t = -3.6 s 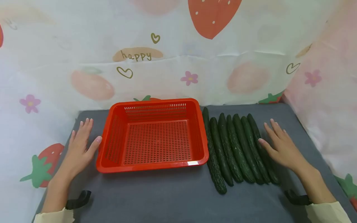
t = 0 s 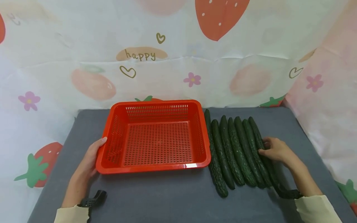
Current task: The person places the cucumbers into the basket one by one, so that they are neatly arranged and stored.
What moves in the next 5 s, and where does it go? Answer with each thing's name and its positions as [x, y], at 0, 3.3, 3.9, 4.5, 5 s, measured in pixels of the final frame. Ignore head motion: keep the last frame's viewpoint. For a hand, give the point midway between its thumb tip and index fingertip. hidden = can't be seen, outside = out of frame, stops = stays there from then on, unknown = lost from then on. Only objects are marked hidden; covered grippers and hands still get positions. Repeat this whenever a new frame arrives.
long slender green cucumber: [263, 151] [187, 122] [171, 126] [160, 130] [153, 140]
right hand: [254, 142] [187, 126] [174, 128] [164, 132] [160, 140]

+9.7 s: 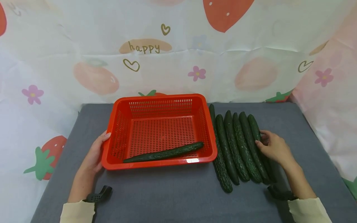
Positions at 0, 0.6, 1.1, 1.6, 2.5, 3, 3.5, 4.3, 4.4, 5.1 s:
dark green cucumber: [260, 147] [261, 146] [265, 146] [265, 145] [249, 128] [233, 123] [213, 124] [188, 124] [185, 125] [170, 127]
right hand: [250, 135] [252, 134] [252, 136] [253, 136] [240, 125] [225, 122] [209, 125] [185, 124] [183, 124] [169, 128]

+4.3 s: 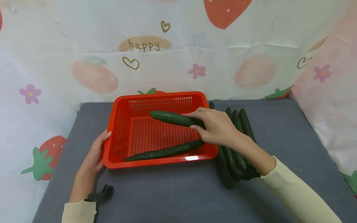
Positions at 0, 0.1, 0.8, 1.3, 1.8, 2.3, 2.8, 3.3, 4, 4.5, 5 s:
dark green cucumber: [189, 121] [186, 122] [171, 126] [164, 130] [163, 142] stops
right hand: [186, 122] [184, 122] [170, 126] [163, 130] [169, 128] [182, 126] [196, 121] [211, 121] [227, 124] [234, 128] [238, 129]

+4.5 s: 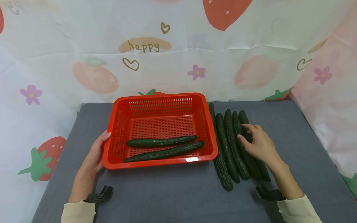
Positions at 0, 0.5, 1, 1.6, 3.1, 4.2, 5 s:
thick dark green cucumber: [253, 144] [253, 144] [252, 142] [252, 143] [245, 131] [207, 126] [177, 128]
right hand: [234, 129] [237, 130] [242, 132] [244, 135] [237, 128] [203, 128] [178, 128]

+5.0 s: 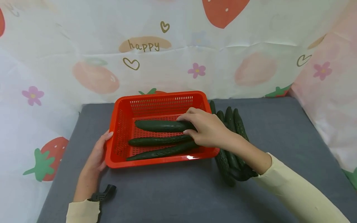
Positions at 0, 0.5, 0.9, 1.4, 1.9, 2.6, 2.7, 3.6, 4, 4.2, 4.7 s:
thick dark green cucumber: [178, 126] [172, 128] [166, 134] [165, 143] stops
right hand: [179, 127] [170, 128] [164, 125] [176, 122] [191, 116] [220, 120] [223, 121] [235, 130] [236, 133] stops

